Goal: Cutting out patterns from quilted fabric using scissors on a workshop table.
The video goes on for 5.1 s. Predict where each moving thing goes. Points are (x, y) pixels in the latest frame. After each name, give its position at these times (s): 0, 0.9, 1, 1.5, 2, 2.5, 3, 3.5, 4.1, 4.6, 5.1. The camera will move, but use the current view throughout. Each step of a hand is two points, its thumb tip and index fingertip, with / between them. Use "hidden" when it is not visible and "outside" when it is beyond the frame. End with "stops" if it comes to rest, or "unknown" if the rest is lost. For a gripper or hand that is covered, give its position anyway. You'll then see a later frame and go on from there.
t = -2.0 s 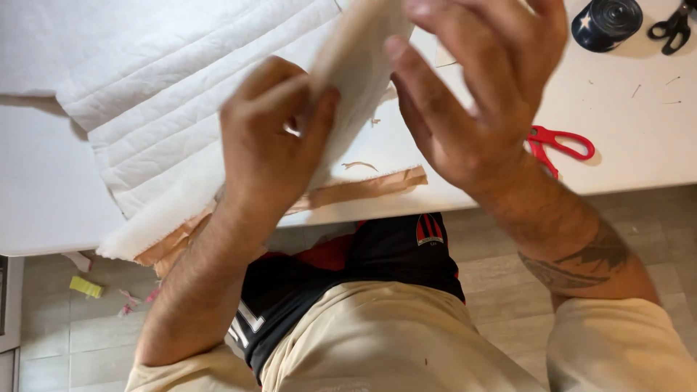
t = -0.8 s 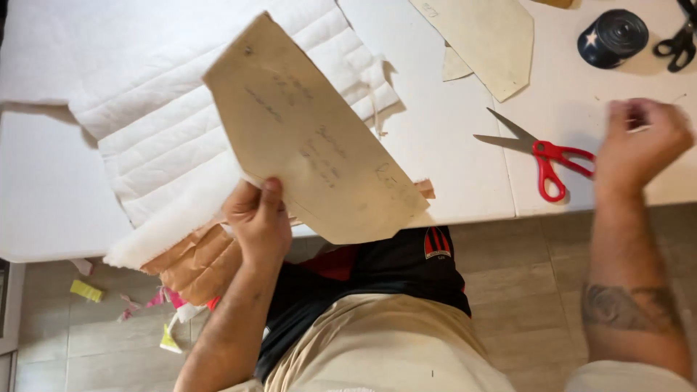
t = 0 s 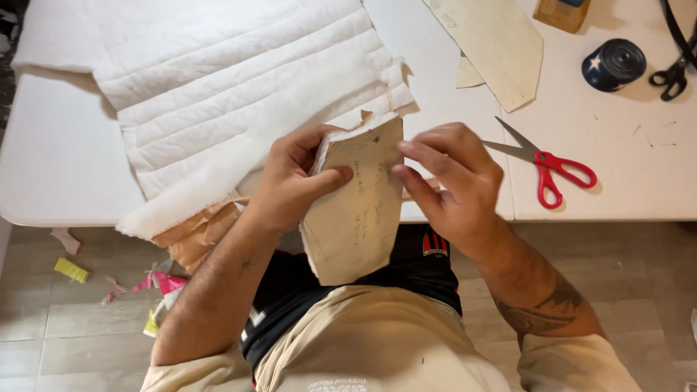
large beige paper pattern with handwriting: (357, 201) (322, 201) (332, 192) (355, 188) (443, 127) (429, 78) stops
tan quilted cut-out panel: (325, 147) (335, 129) (336, 127) (342, 118) (312, 181) (271, 156) (313, 155) (336, 157) (375, 191) (548, 103) (545, 89)
left hand: (355, 174)/(354, 141) (300, 173)/(299, 153) (306, 161)/(302, 150) (333, 158)/(315, 135) (257, 138)/(252, 139) (163, 137)/(172, 108) (202, 142)/(198, 132) (226, 157)/(220, 179) (252, 209)/(240, 185) (294, 205)/(293, 176) (277, 212)/(277, 191)
right hand: (393, 161)/(399, 140) (677, 146)/(677, 142) (675, 149)/(674, 144) (402, 192)/(408, 195) (472, 118)/(483, 125) (425, 143)/(406, 126) (409, 153)/(414, 135) (439, 167)/(442, 172) (484, 194)/(479, 188) (657, 80)/(677, 68) unknown

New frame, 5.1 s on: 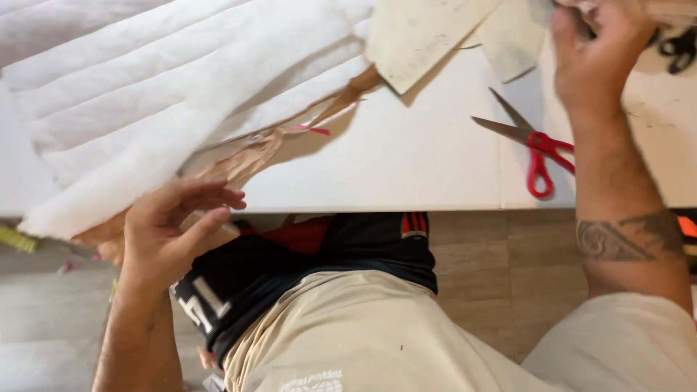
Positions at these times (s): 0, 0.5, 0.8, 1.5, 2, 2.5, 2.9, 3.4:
tan quilted cut-out panel: (554, 61) (558, 39) (560, 24) hidden hidden hidden hidden hidden
red-handled scissors: (537, 142) (537, 142) (537, 142) (558, 135) (388, 161) (226, 137) (212, 119) (227, 133)
large white and tan quilted fabric sheet: (174, 87) (192, 94) (187, 98) (239, 101) (249, 79) (230, 62) (228, 57) (232, 69)
left hand: (226, 210)/(225, 184) (189, 196)/(152, 132) (158, 193)/(133, 132) (168, 152)/(172, 89) (175, 130)/(192, 73) (161, 121)/(172, 59) (156, 94)/(139, 76) (151, 142)/(138, 71)

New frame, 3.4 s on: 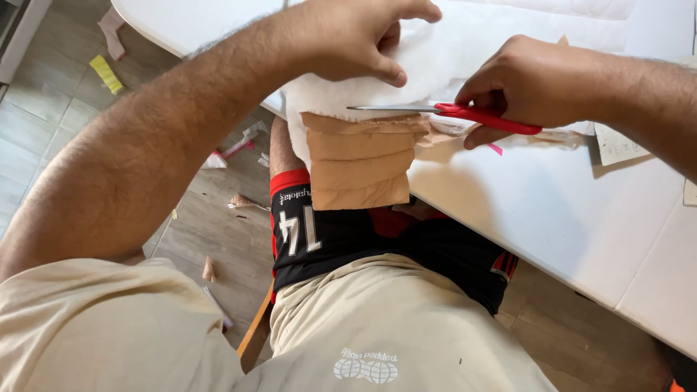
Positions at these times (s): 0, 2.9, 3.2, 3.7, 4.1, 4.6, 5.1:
red-handled scissors: (446, 109) outside (546, 298) (483, 285) (445, 250) (442, 226) (482, 201)
large white and tan quilted fabric sheet: (457, 49) (342, 58) (342, 58) (328, 68) (388, 41) (413, 13) (423, 20)
white batting strip: hidden (94, 155) (232, 169) stops
left hand: (409, 85)/(436, 16) (83, 132)/(26, 140) (310, 234)/(321, 209) (352, 194)/(363, 173) (402, 179)/(409, 172) (403, 188)/(413, 188) (418, 216)/(427, 187)
right hand: (469, 148)/(466, 113) (659, 295)/outside (520, 336)/(532, 288) (464, 318)/(475, 273) (429, 282)/(431, 244) (422, 254)/(427, 239) (438, 227)/(447, 219)

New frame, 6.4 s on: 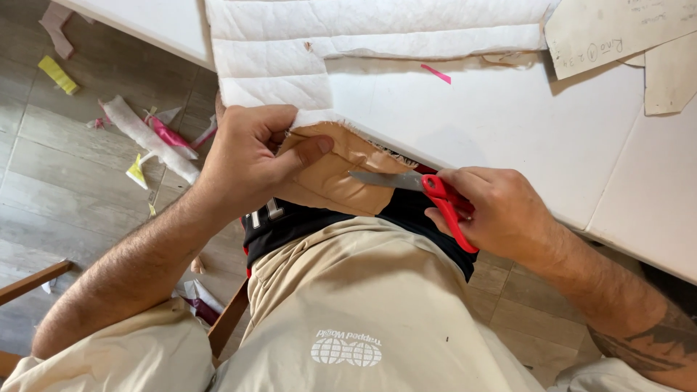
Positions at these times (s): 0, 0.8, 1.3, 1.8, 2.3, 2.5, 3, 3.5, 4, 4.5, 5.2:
red-handled scissors: (431, 185) (419, 175) (415, 168) (413, 160) (402, 157) (397, 152) (436, 150) (427, 187) (428, 179) (424, 195) (426, 196)
large white and tan quilted fabric sheet: (338, 27) (318, 42) (315, 49) (294, 56) (307, 49) (307, 51) (302, 51) (296, 71) (290, 74) (290, 85) (292, 85)
left hand: (326, 141)/(287, 161) (327, 144)/(330, 124) (331, 144)/(324, 91) (301, 167)/(305, 68) (323, 162)/(284, 49) (333, 163)/(275, 49) (320, 168)/(267, 50) (326, 159)/(285, 50) (324, 159)/(282, 55) (325, 163)/(289, 59) (326, 162)/(299, 60)
right hand: (434, 207)/(437, 179) (427, 200)/(427, 174) (423, 187)/(426, 163) (423, 168)/(431, 159) (418, 172)/(417, 152) (407, 161)/(415, 141) (430, 186)/(435, 151) (427, 228)/(422, 189) (427, 218)/(432, 182) (428, 234)/(423, 199) (432, 225)/(429, 200)

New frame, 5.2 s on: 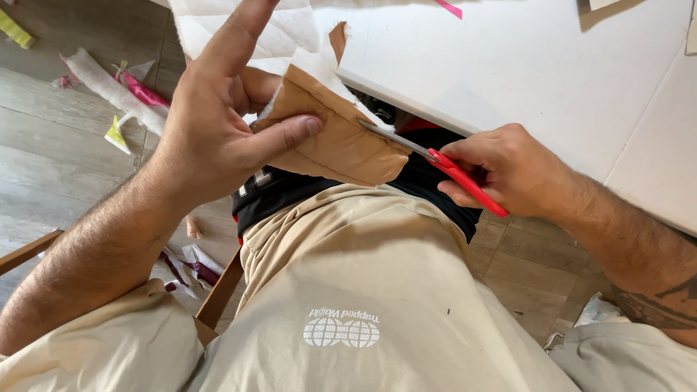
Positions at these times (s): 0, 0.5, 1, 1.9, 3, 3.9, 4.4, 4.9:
red-handled scissors: (437, 159) (419, 148) (409, 147) (399, 138) (569, 59) stops
large white and tan quilted fabric sheet: (278, 27) (248, 20) (242, 16) (246, 14) outside outside outside outside
left hand: (319, 121)/outside (337, 130)/outside (340, 130)/outside (348, 150)/outside (251, 179)/(269, 179) (227, 17)/outside outside outside
right hand: (441, 189)/(438, 162) (420, 188)/(419, 156) (425, 184)/(407, 160) (403, 167)/(402, 138) (394, 109)/(316, 89) (349, 136)/(344, 116) (383, 87)/(417, 30) (595, 87)/(616, 71)

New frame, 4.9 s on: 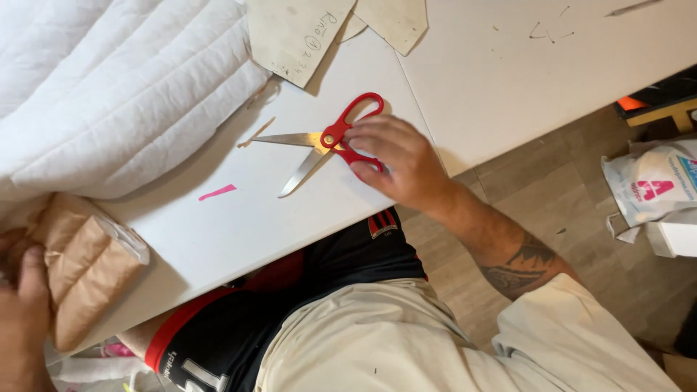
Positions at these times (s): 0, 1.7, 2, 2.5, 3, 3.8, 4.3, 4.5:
large beige paper pattern with handwriting: (300, 30) outside outside stops
large white and tan quilted fabric sheet: (120, 93) (120, 93) (120, 93) (120, 93) (70, 140) (100, 170) hidden hidden
small paper pattern piece: hidden hidden hidden (320, 29) (315, 24) (126, 312) (117, 302) (105, 287)
left hand: (33, 251)/(28, 232) (68, 259)/(39, 225) (70, 262)/(41, 226) (70, 260)/(39, 222) (67, 258)/(29, 224) (57, 330)/outside unknown
right hand: (349, 163)/(349, 145) outside (416, 49)/(412, 36) (333, 58)/(333, 59) (330, 53)/(341, 32) (147, 294)/(155, 291) (139, 290)/(145, 289) (131, 280)/(136, 280)

